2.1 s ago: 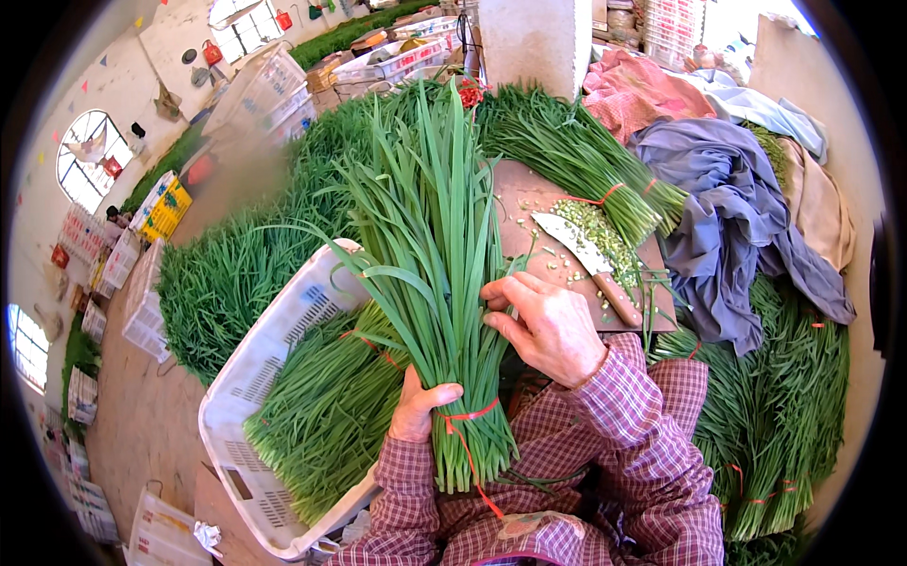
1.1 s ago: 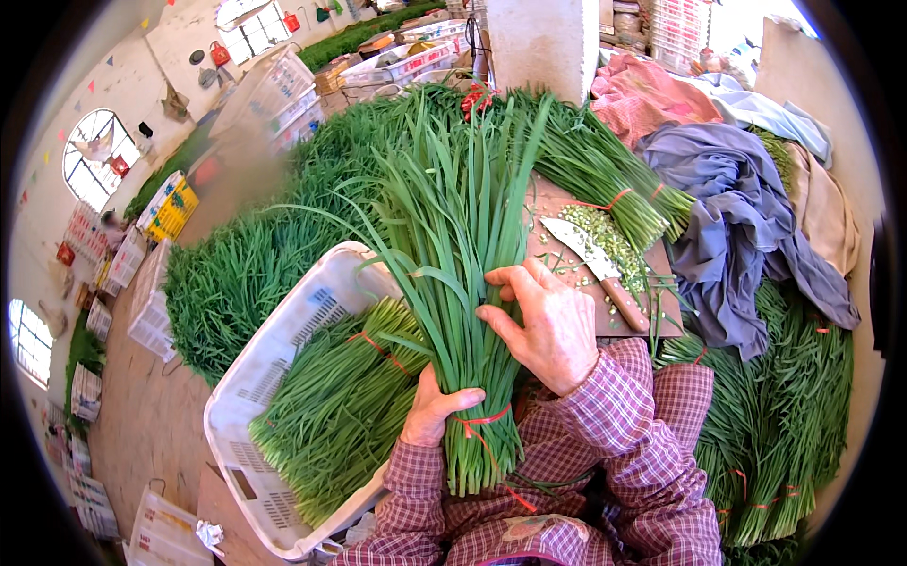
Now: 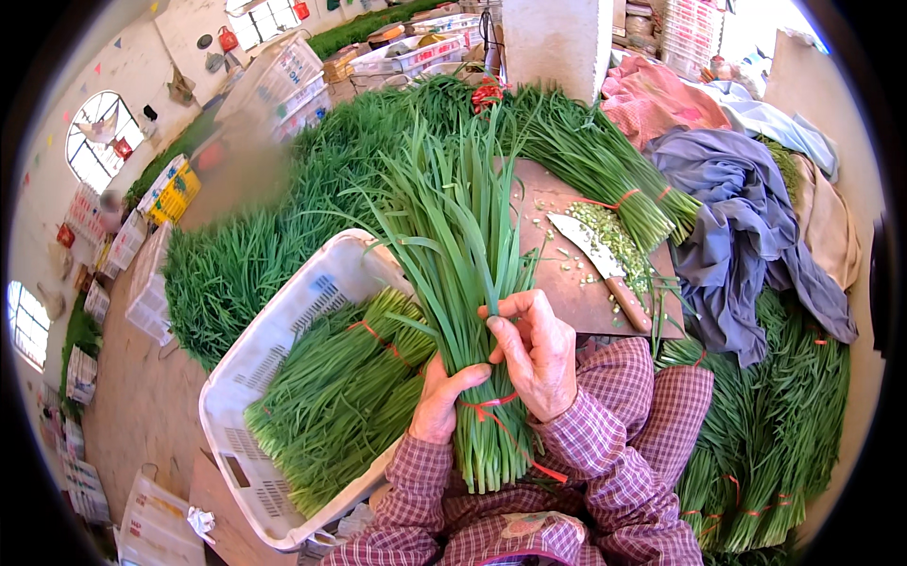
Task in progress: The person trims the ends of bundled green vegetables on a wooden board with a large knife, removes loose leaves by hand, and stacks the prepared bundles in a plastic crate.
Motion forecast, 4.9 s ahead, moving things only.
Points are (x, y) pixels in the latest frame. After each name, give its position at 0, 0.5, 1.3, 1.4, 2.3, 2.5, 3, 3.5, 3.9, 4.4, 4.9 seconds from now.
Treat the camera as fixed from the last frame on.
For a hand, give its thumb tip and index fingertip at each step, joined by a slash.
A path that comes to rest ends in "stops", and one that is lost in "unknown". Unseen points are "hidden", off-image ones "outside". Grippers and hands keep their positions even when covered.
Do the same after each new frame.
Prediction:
chive bundle with red tie: (462, 294) (463, 298) (464, 295) (465, 294) (494, 295) (493, 304) (481, 302) (480, 299) (479, 294) (373, 288) (463, 279)
left hand: (482, 371)/(477, 335) (488, 378)/(478, 335) (489, 385)/(482, 344) (489, 385)/(480, 344) (501, 392)/(482, 342) (496, 398)/(478, 349) (483, 405)/(466, 355) (481, 411)/(463, 358) (477, 409)/(453, 348) (421, 375)/(392, 319) (392, 362)/(411, 346)
right hand: (494, 322)/(504, 312) (494, 324)/(504, 315) (511, 319)/(511, 324) (544, 303)/(536, 309) (585, 232)/(574, 223) (692, 209)/(653, 210) (615, 229)/(607, 227) (573, 222)/(576, 219) (554, 224)/(559, 225) (584, 224)/(593, 194) (501, 355)/(489, 319)

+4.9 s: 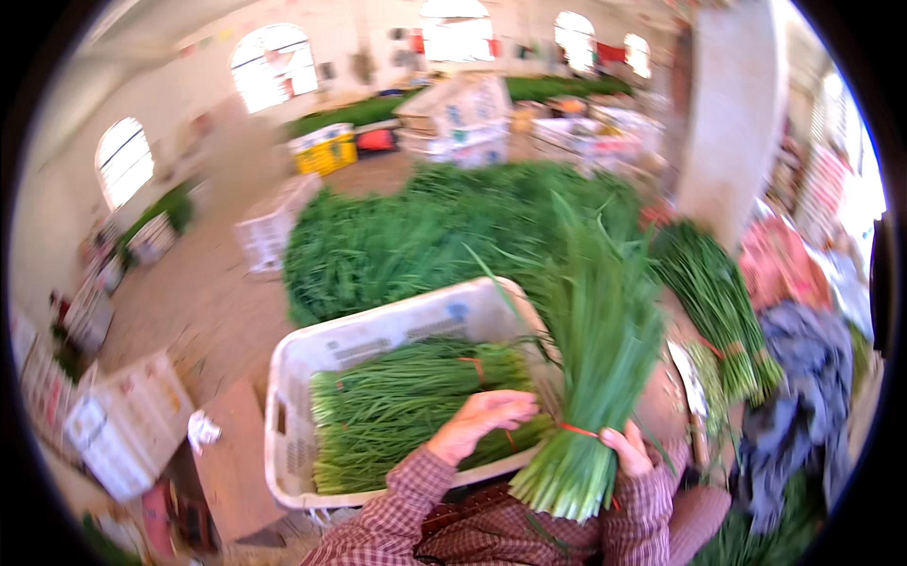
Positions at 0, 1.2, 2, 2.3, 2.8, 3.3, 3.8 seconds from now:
chive bundle with red tie: (598, 365) (563, 354) (547, 357) (539, 356) (555, 361) (569, 381) (573, 391)
left hand: (519, 405)/(531, 399) (567, 400)/(562, 376) (556, 397)/(547, 372) (551, 395)/(542, 374) (551, 409)/(546, 381) (528, 411)/(525, 386) (548, 431)/(544, 405)
right hand: (602, 436)/(598, 405) (587, 427)/(601, 424) (575, 430)/(591, 419) (570, 441)/(576, 434) (580, 491)/(573, 452) (620, 389)/(631, 372) (705, 382)/(720, 375)

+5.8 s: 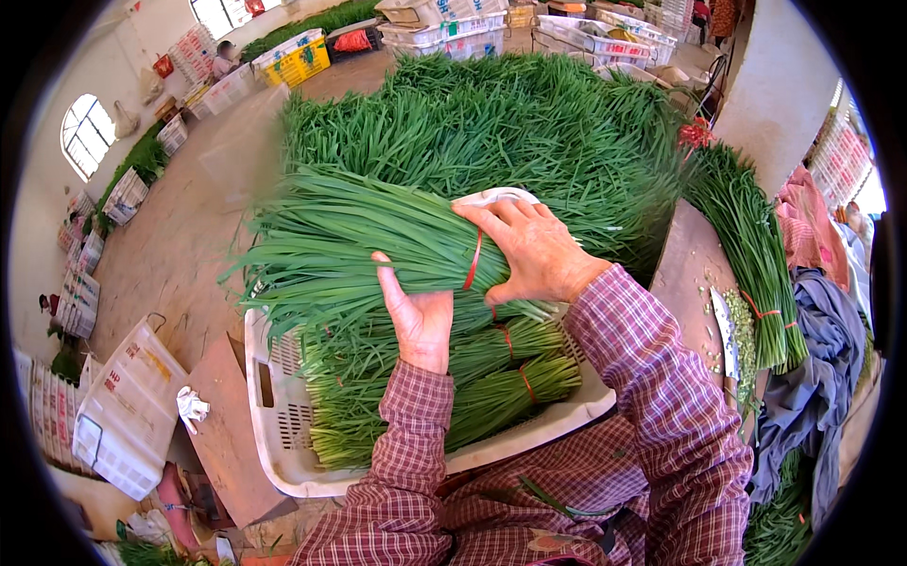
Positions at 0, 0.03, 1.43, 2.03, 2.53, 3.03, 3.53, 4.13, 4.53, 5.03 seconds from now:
chive bundle with red tie: (397, 248) (400, 246) (391, 260) (395, 227) (405, 244) (425, 266) (426, 275) (434, 289) (419, 290) (459, 286)
left hand: (370, 256)/(400, 229) (371, 257)/(401, 231) (340, 271)/(368, 241) (374, 230)/(397, 212) (360, 259)/(384, 254) (452, 267)/(458, 277) (453, 259)/(447, 258) (460, 277)/(451, 281) (455, 266)/(449, 254) (523, 383)/(531, 353)
right hand: (497, 283)/(468, 201) (497, 279)/(471, 201) (588, 373)/(588, 369) (489, 265)/(464, 195) (481, 272)/(455, 230) (495, 284)/(462, 259) (494, 286)/(463, 258) (517, 305)/(503, 281) (530, 373)/(533, 369) (611, 472)/(619, 467)

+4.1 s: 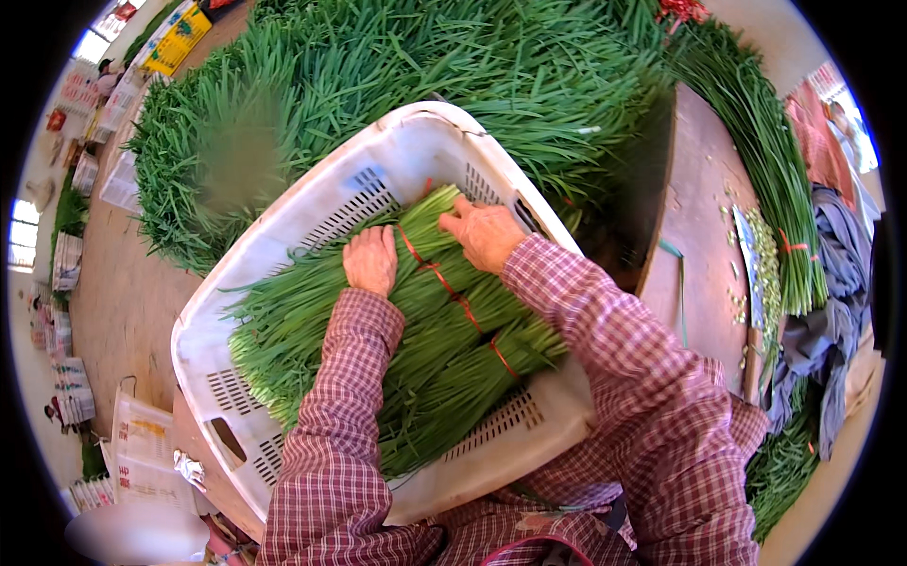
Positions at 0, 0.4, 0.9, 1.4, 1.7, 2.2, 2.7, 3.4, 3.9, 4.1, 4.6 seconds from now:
chive bundle with red tie: (354, 269) (335, 284) (389, 284) stops
chive bundle with red tie: hidden hidden hidden hidden hidden hidden hidden (805, 385) (780, 357) (782, 351) (818, 408)
blue-grey cloth: (829, 290) (829, 290) (829, 290) (829, 290) (829, 290) (829, 290) (816, 306) (829, 303) (815, 281) stops
left hand: (389, 229)/(381, 235) (376, 223)/(365, 207) (501, 334)/(503, 299) (480, 309)/(481, 278) (453, 274)/(450, 239) (675, 280)/(691, 233) (770, 429)/(777, 425) (790, 278)/(812, 261) (809, 258)/(833, 237) stops
right hand: (471, 252)/(445, 223) (506, 332)/(509, 324) (619, 526)/(630, 512) (669, 511)/(672, 504) (703, 462)/(706, 456) (742, 416)/(730, 408) (780, 354)/(765, 351) (825, 355)/(818, 347) (758, 329)/(782, 316) (760, 330)/(781, 320) (809, 402)/(821, 394)

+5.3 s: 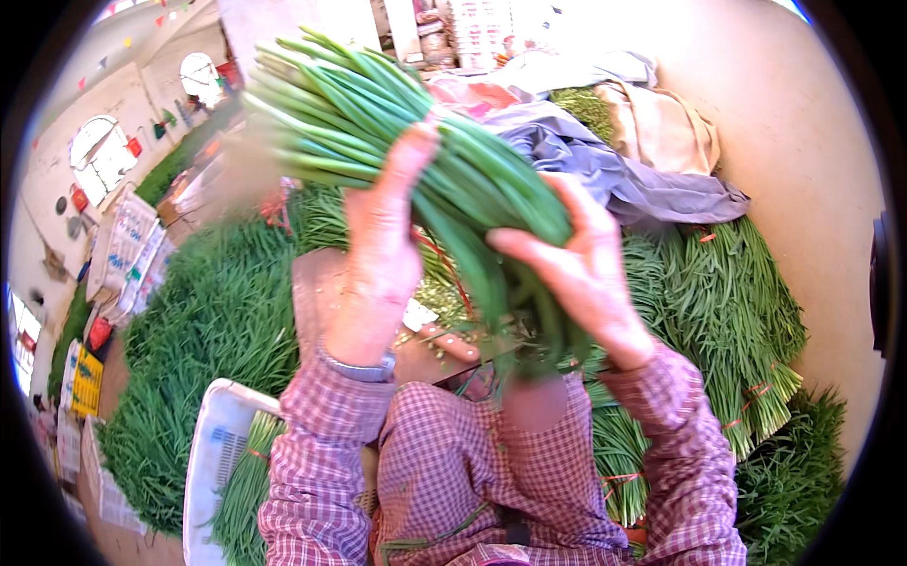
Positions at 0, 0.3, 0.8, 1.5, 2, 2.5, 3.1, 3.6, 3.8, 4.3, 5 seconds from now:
chive bundle with red tie: (453, 177) (175, 271) (298, 406) (286, 400) (291, 395) (292, 397) (290, 396) (285, 409) stops
large knife with wooden handle: (425, 323) (425, 323) (409, 317) (410, 315) (394, 332) (398, 327) (385, 331) (377, 306) stops
left hand: (425, 133)/(419, 115) (176, 229)/(180, 182) (330, 396)/(320, 328) (372, 355)/(325, 298) (369, 353)/(340, 316) (367, 348)/(341, 323) (372, 352)/(344, 313) (354, 384)/(311, 321) stops
right hand: (497, 237)/(513, 189) (397, 301)/(401, 260) (436, 337)/(439, 321) (431, 353)/(440, 333) (423, 368)/(434, 354) (423, 353)/(432, 338) (404, 354)/(413, 339) (378, 325)/(376, 318) (370, 334)/(374, 327) (388, 318)/(390, 309) (381, 321)/(387, 314)

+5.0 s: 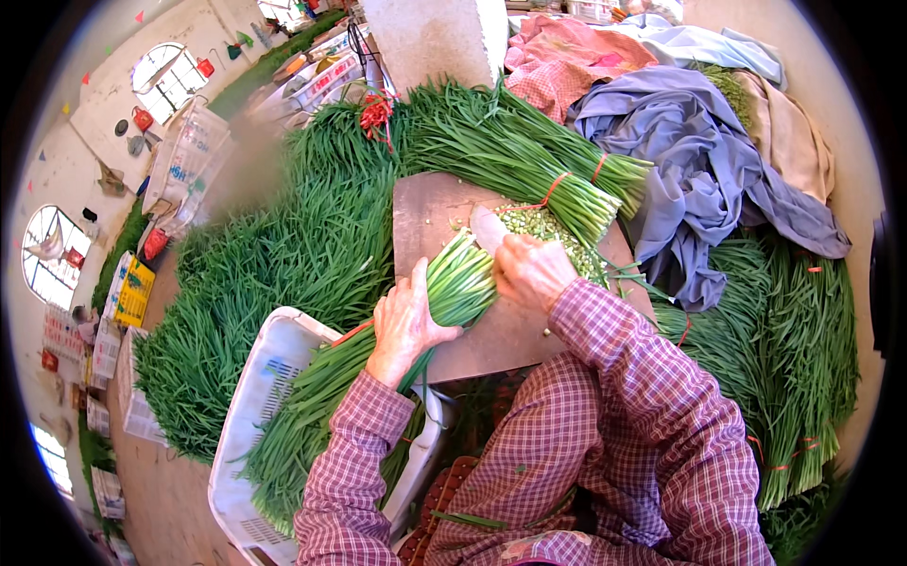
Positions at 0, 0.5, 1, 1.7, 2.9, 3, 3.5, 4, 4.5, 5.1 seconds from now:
chive bundle with red tie: (368, 359) (369, 349) (345, 341) (148, 318) (338, 340) (333, 336) (478, 341) (425, 358) (403, 393) (420, 401)
large knife with wooden handle: (505, 248) (508, 248) (532, 286) stops
left hand: (453, 332)/(420, 259) (439, 318)/(411, 257) (377, 307)/(357, 242) (197, 376)/(141, 302) (307, 388)/(302, 359) (304, 383)/(297, 354) (404, 454)/(340, 339) (396, 465)/(407, 397) (395, 488)/(392, 422) (416, 494)/(406, 424)
right hand: (502, 269)/(511, 263) (491, 281)/(495, 270) (515, 157)/(529, 159) (302, 268)/(256, 354) (385, 372)/(383, 343) (386, 367)/(383, 339) (458, 336)/(421, 326) (476, 317)/(446, 316) (577, 308)/(567, 316) (520, 296)/(519, 300)

